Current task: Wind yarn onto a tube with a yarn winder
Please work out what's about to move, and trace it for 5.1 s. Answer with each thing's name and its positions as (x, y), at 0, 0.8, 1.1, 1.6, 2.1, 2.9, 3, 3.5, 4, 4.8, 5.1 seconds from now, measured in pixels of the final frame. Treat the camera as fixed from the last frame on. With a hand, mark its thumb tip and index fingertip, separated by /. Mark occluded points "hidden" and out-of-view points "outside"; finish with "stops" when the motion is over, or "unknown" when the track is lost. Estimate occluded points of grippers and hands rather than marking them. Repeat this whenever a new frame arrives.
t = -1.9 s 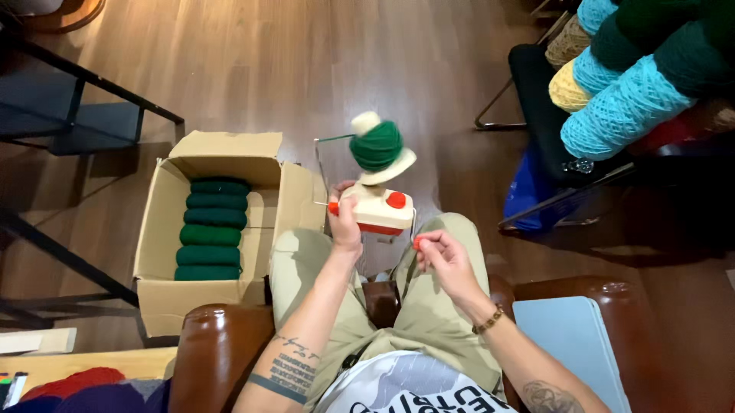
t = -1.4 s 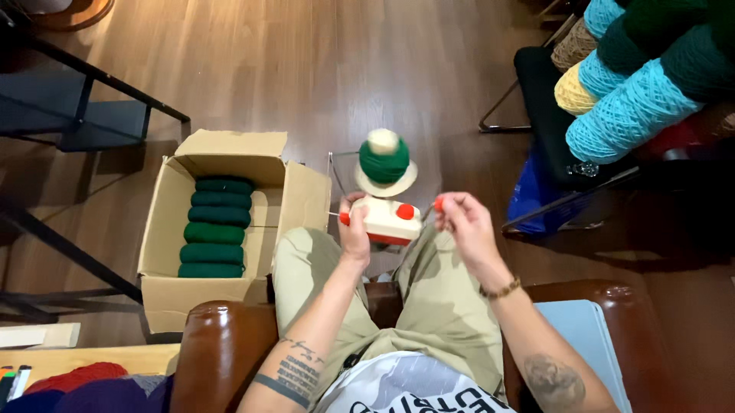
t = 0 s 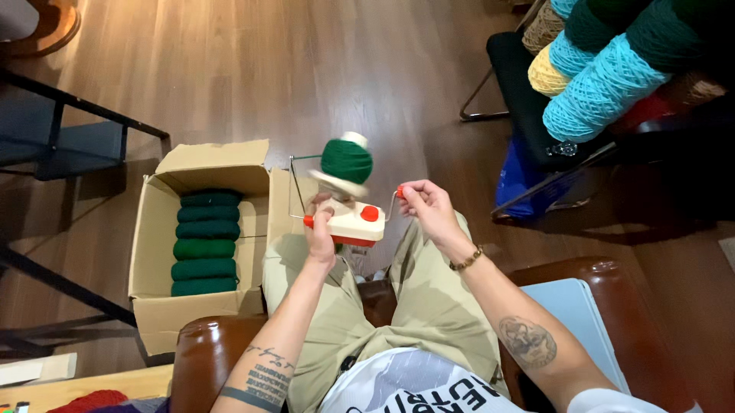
cream and red yarn winder with green yarn: (349, 215) (347, 211) (364, 217) (366, 220) (366, 219) (361, 214) stops
left hand: (330, 213)/(325, 196) (325, 197)/(326, 198) (316, 194)/(325, 193) (322, 180)/(324, 172) (310, 167)/(317, 164) (354, 207)/(338, 201) (348, 204)/(331, 199) (345, 207)/(328, 198) (349, 209)/(335, 200) stops
right hand: (406, 188)/(402, 185) (370, 221)/(377, 198) (378, 225)/(379, 207) (378, 234)/(377, 212) (380, 232)/(380, 210) (373, 218)/(391, 192) (391, 213)/(394, 209) (400, 235)/(399, 228) (410, 203)/(408, 195) (412, 216)/(409, 210) (403, 230)/(400, 226)

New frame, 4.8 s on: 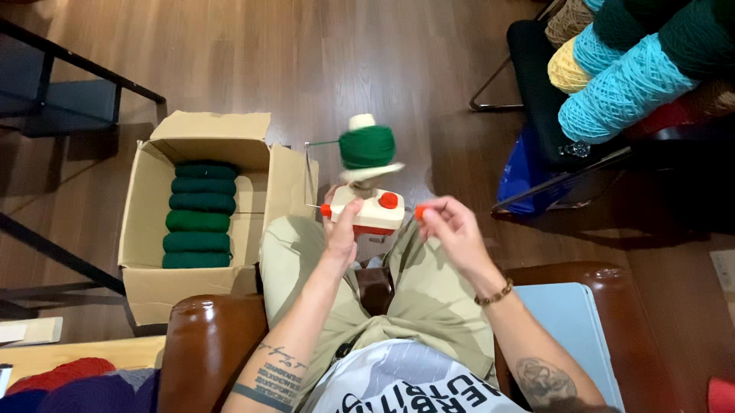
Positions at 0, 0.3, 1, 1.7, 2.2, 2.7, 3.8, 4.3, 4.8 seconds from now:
cream and red yarn winder with green yarn: (370, 203) (366, 204) (377, 200) (382, 202) (370, 199) (382, 203) (388, 198) (376, 192) (378, 194)
left hand: (361, 199)/(344, 186) (358, 201)/(339, 186) (368, 196)/(351, 180) (375, 199)/(357, 182) (362, 198)/(343, 183) (374, 198)/(356, 185) (381, 190)/(362, 173) (366, 182)/(349, 167) (371, 187)/(350, 174)
right hand: (425, 212)/(421, 204) (412, 224)/(408, 219) (423, 212)/(418, 210) (433, 215)/(423, 207) (414, 233)/(411, 230) (442, 197)/(436, 189) (436, 188)/(430, 187) (420, 221)/(414, 222) (430, 208)/(425, 210)

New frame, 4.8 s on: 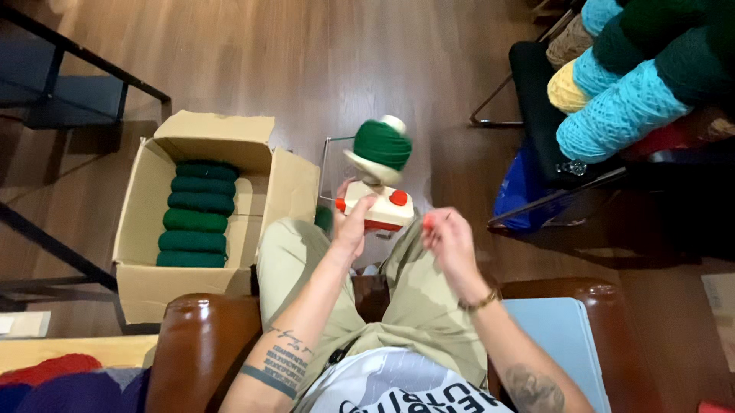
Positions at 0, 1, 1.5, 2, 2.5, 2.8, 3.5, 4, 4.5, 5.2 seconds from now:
cream and red yarn winder with green yarn: (380, 201) (387, 208) (388, 214) (386, 217) (397, 234) (386, 228) (411, 247) (387, 229) (412, 255) (413, 268)
left hand: (373, 194)/(354, 180) (377, 201)/(359, 184) (379, 204)/(366, 195) (377, 203)/(364, 200) (397, 224)/(371, 213) (377, 206)/(367, 212) (409, 228)/(388, 228) (371, 205)/(377, 218) (399, 232)/(395, 231) (404, 254)/(411, 233)
right hand: (431, 216)/(426, 218) (427, 215)/(422, 214) (422, 197)/(413, 187) (408, 201)/(404, 206) (408, 174)/(400, 171) (430, 200)/(430, 205) (414, 145)/(414, 156) (446, 199)/(444, 198) (424, 192)/(415, 176) (410, 192)/(410, 204)

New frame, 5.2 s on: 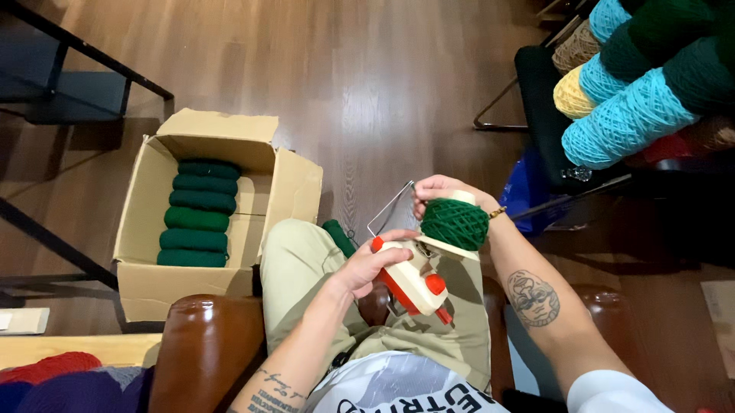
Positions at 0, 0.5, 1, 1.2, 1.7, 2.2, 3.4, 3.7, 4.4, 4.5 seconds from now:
cream and red yarn winder with green yarn: (418, 271) (428, 282) (401, 255) (401, 253) (406, 262) (420, 269) (394, 221) (389, 231) (380, 218) (379, 218)
left hand: (410, 256)/(416, 235) (415, 259)/(427, 244) (385, 236)/(390, 221) (386, 235)/(391, 220) (388, 242)/(397, 228) (401, 245)/(411, 231) (372, 213)/(369, 202) (369, 222)/(363, 213) (362, 212)/(354, 204) (360, 213)/(352, 205)
right hand: (416, 194)/(415, 206) (393, 193)/(393, 198) (476, 197)/(463, 184) (528, 164)/(517, 147) (449, 183)/(439, 171) (400, 180)/(384, 184) (448, 244)/(437, 235) (441, 228)/(436, 218) (429, 258)/(427, 248) (425, 264)/(421, 256)

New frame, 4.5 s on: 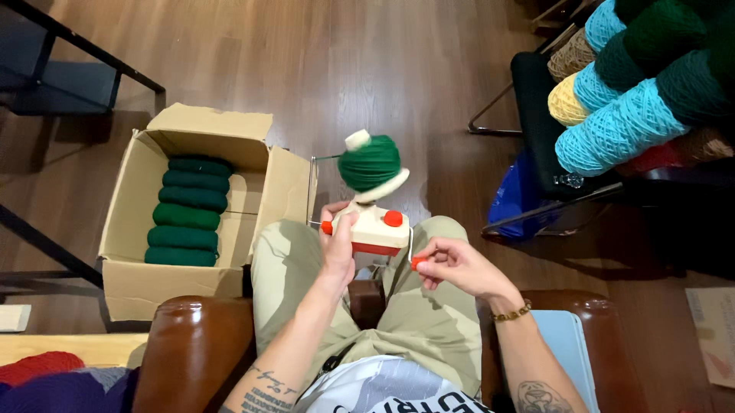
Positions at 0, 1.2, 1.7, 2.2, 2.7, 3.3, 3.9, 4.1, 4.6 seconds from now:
cream and red yarn winder with green yarn: (373, 220) (384, 219) (374, 216) (387, 224) (378, 220) (389, 224) (391, 223) (383, 217) (389, 223)
left hand: (354, 215)/(347, 206) (366, 211)/(360, 204) (356, 208)/(350, 199) (370, 217)/(365, 206) (362, 213)/(355, 201) (373, 215)/(368, 205) (372, 215)/(368, 204) (366, 209)/(361, 200) (371, 216)/(367, 206)
right hand: (418, 267)/(414, 259) (441, 200)/(438, 195) (414, 263)/(410, 256) (445, 216)/(440, 209) (412, 265)/(409, 266) (452, 212)/(446, 205) (446, 208)/(444, 201) (436, 222)/(435, 214) (442, 211)/(441, 207)

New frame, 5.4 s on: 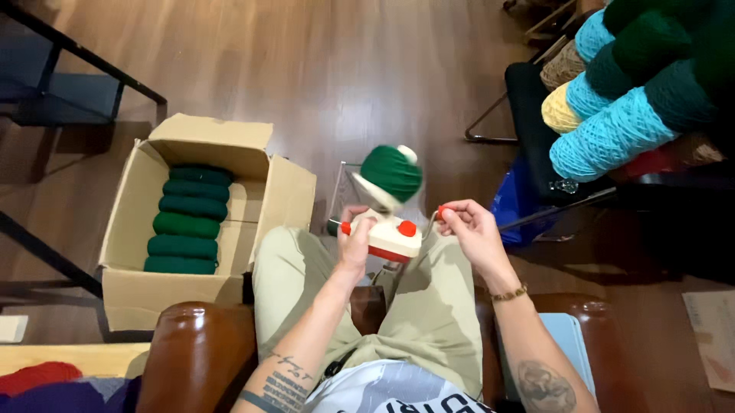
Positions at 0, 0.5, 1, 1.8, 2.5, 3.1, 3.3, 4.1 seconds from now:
cream and red yarn winder with green yarn: (387, 228) (385, 228) (369, 221) (379, 222) (373, 221) (372, 218) (380, 223) (388, 227)
left hand: (374, 221)/(368, 210) (370, 220)/(364, 210) (352, 214)/(346, 205) (361, 214)/(356, 203) (354, 212)/(348, 203) (354, 210)/(348, 200) (363, 216)/(358, 206) (373, 221)/(367, 209)
right hand: (445, 211)/(444, 205) (425, 236)/(424, 234) (409, 262)/(407, 253) (415, 255)/(411, 249) (414, 255)/(408, 251) (412, 261)/(409, 253) (423, 239)/(419, 235) (436, 219)/(431, 218)

